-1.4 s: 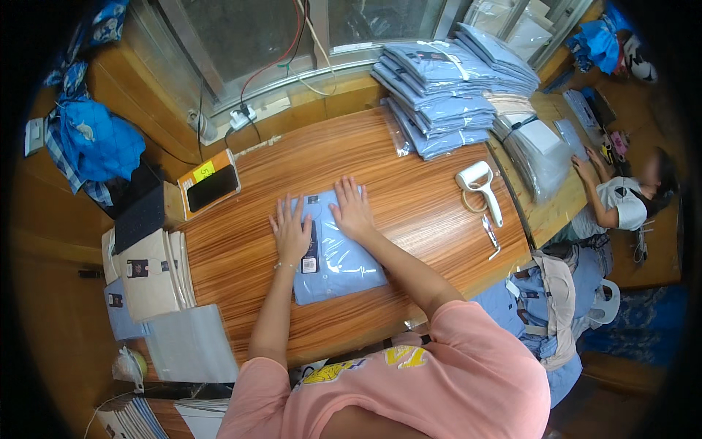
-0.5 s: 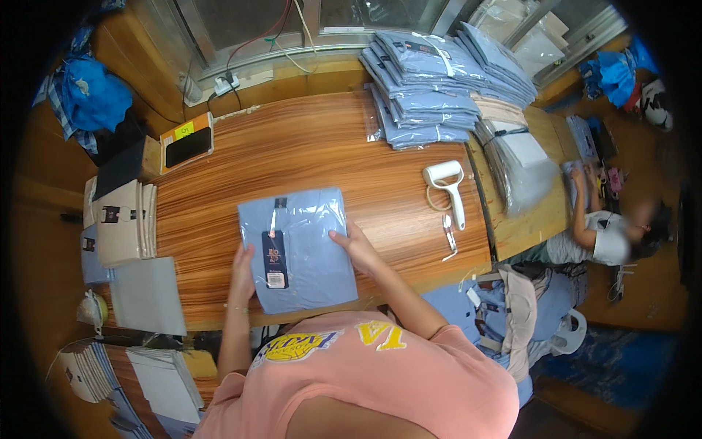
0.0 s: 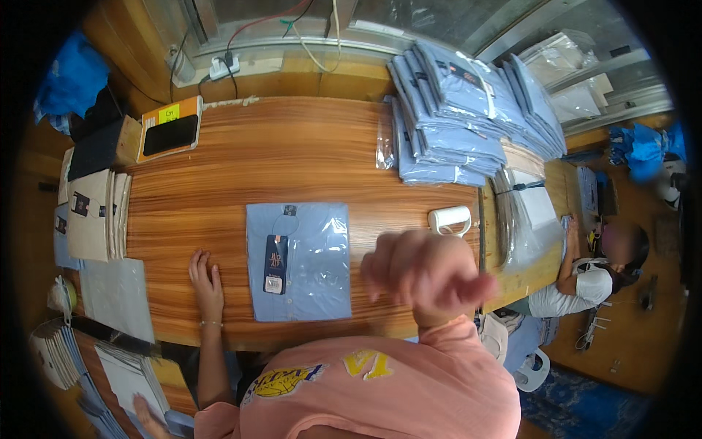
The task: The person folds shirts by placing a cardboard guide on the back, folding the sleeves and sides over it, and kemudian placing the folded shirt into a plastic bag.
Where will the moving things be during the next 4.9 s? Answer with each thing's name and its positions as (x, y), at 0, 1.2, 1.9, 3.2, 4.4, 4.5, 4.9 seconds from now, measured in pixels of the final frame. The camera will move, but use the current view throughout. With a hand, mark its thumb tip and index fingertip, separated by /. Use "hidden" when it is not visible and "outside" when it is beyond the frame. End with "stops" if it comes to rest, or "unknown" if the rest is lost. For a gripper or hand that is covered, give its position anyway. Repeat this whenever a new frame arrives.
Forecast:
tied bundle of bagged blue shirts: (466, 86) (466, 86) (464, 66) (441, 70) (450, 69) (450, 72) (465, 86)
left hand: (213, 265)/(206, 253) (210, 266)/(201, 253) (209, 268)/(201, 255) (212, 268)/(203, 254) (415, 158)/(425, 128) (411, 159)/(421, 129) (301, 274)/(314, 252)
right hand: (497, 282)/(411, 292) (332, 319)/(310, 301) (484, 74)/(508, 63) (458, 99)/(479, 77) (453, 106)/(471, 80) (450, 118)/(463, 91) (388, 230)/(383, 205)

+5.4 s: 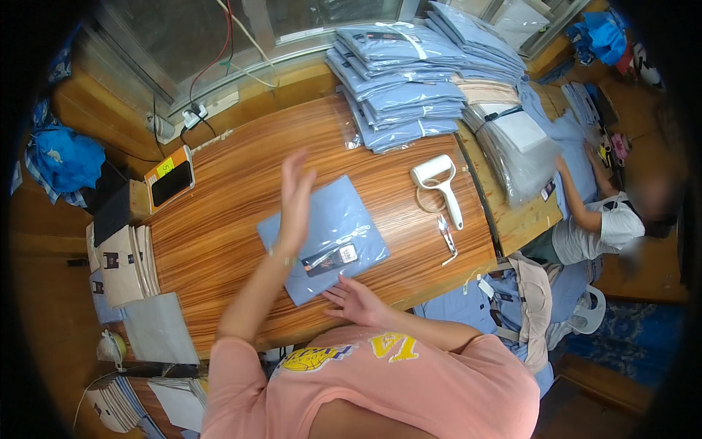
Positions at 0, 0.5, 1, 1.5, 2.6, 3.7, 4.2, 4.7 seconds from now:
folded blue shirt in clear plastic bag: (324, 239) (368, 223) (428, 69) (409, 66) hidden hidden hidden hidden
tied bundle of bagged blue shirts: (395, 46) (414, 40) (419, 19) (412, 35) (408, 47) stops
light blue long-sleeved shirt: (455, 307) (455, 307) (455, 307) (455, 307) (455, 307) (480, 325) (524, 343) (427, 343)
left hand: (314, 172)/(307, 151) (385, 46)/(407, 39) (385, 15)/(390, 16) (393, 62)/(400, 51) outside (465, 309)/(472, 307) (530, 285)/(535, 280) (406, 323)/(410, 313)
right hand: (341, 279)/(331, 281) (374, 227)/(369, 219) (453, 74)/(436, 71) (426, 51)/(412, 51) (434, 329)/(437, 320) (480, 365)/(478, 362) (542, 377)/(548, 372) (450, 369)/(451, 365)

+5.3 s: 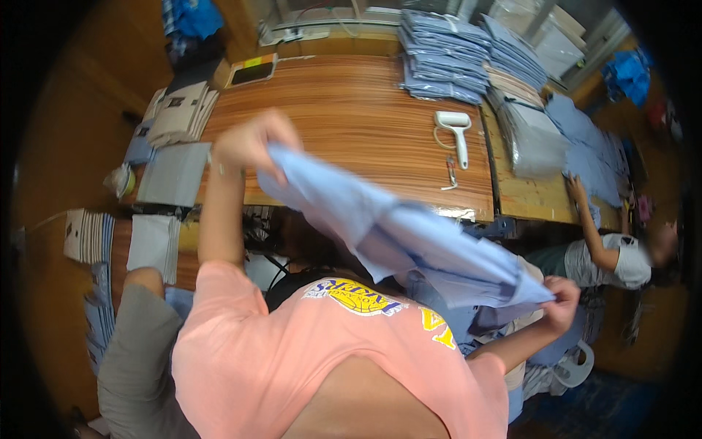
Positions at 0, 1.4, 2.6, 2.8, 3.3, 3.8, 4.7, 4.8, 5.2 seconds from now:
light blue long-sleeved shirt: (400, 230) (305, 115) (307, 119) (304, 141) (304, 148) (303, 152) (306, 155) (307, 156) (312, 153)
left hand: (276, 190)/(293, 172) (237, 156)/(226, 148) (212, 159)/(215, 158) (209, 184)/(208, 178) (243, 165)/(238, 149) (225, 152)/(213, 144) (227, 128)/(214, 112) (241, 117)/(235, 104) (253, 112)/(252, 101)
right hand: (542, 304)/(546, 297) (389, 126)/(396, 123) (411, 136)/(418, 136) (428, 181)/(438, 173) (344, 148)/(348, 130) (269, 103)/(277, 97) (397, 96)/(394, 82) (390, 94)/(389, 83) (396, 81)/(392, 71)

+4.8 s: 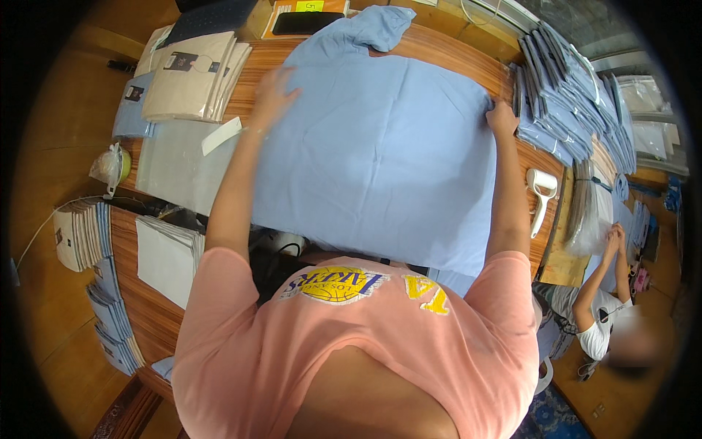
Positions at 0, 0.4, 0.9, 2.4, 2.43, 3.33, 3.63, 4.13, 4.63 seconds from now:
tan cardboard folding guide: hidden hidden hidden hidden hidden (307, 190) (340, 159) (325, 128) (317, 132)
left hand: (295, 90)/(287, 68) (311, 80)/(311, 63) (304, 65)/(299, 48) (183, 218)/(160, 233) (185, 220)/(163, 233) (278, 166)/(288, 153) (283, 129)/(281, 112) (292, 160)/(291, 134) (306, 170)/(303, 148)
right hand: (492, 113)/(493, 97) (508, 106)/(507, 91) (475, 101)/(483, 88) (459, 204)/(466, 188) (455, 202)/(461, 186) (357, 168)/(360, 131) (389, 162)/(388, 152) (368, 128)/(368, 123) (364, 137)/(376, 108)

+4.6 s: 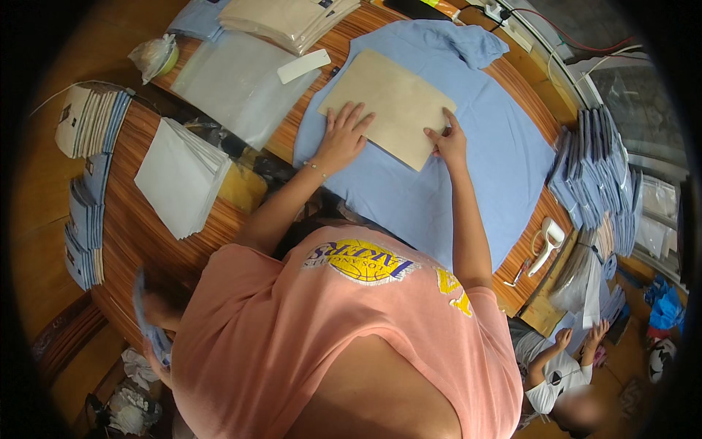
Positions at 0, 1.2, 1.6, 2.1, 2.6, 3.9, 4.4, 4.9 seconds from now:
light blue long-sleeved shirt: (430, 179) (432, 165) (436, 170) (453, 146) (451, 146) (452, 141) (436, 158) (448, 165)
tan cardboard folding guide: (388, 108) (447, 133) stops
left hand: (364, 137)/(371, 116) (302, 191)/(293, 191) (305, 193)/(301, 178) (417, 124)/(423, 107) (393, 124)/(399, 115) (407, 105)/(413, 99) (396, 128)/(407, 116) (380, 95)/(381, 78)
right hand: (427, 131)/(447, 111) (494, 252)/(506, 250) (485, 273)/(488, 269) (525, 227)/(522, 219) (515, 229)/(519, 224) (521, 206)/(525, 204) (491, 227)/(509, 222) (380, 140)/(383, 126)

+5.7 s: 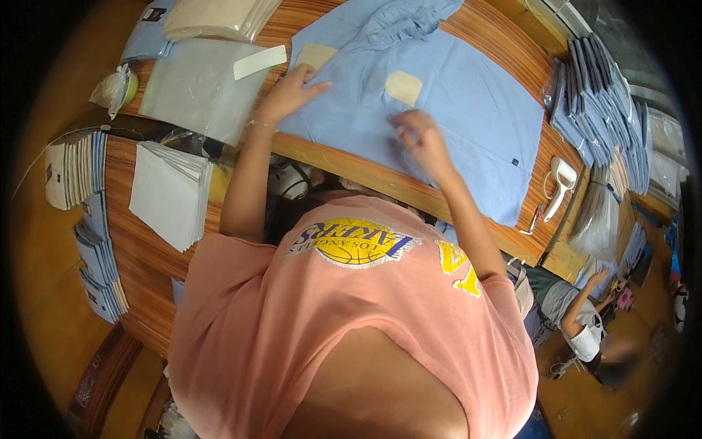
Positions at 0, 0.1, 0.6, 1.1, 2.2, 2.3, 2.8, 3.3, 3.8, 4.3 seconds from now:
light blue long-sleeved shirt: (428, 110) (425, 113) (419, 121) (413, 115) (421, 116) (422, 113) (421, 110) (425, 136) stops
left hand: (326, 85)/(311, 75) (327, 81)/(311, 71) (330, 70)/(325, 59) (338, 85)/(329, 83) (248, 119)/(257, 121) (246, 106)/(243, 105) (382, 5)/outside (327, 84)/(313, 65) (370, 134)/(372, 121) (369, 134)/(373, 120)
right hand: (404, 128)/(403, 111) (393, 150)/(389, 134) (436, 22)/(448, 12) (487, 58)/(479, 38) (468, 191)/(464, 174) (480, 186)/(475, 168) (532, 109)/(531, 105) (515, 205)/(516, 193) (519, 196)/(519, 185) (529, 164)/(537, 156)

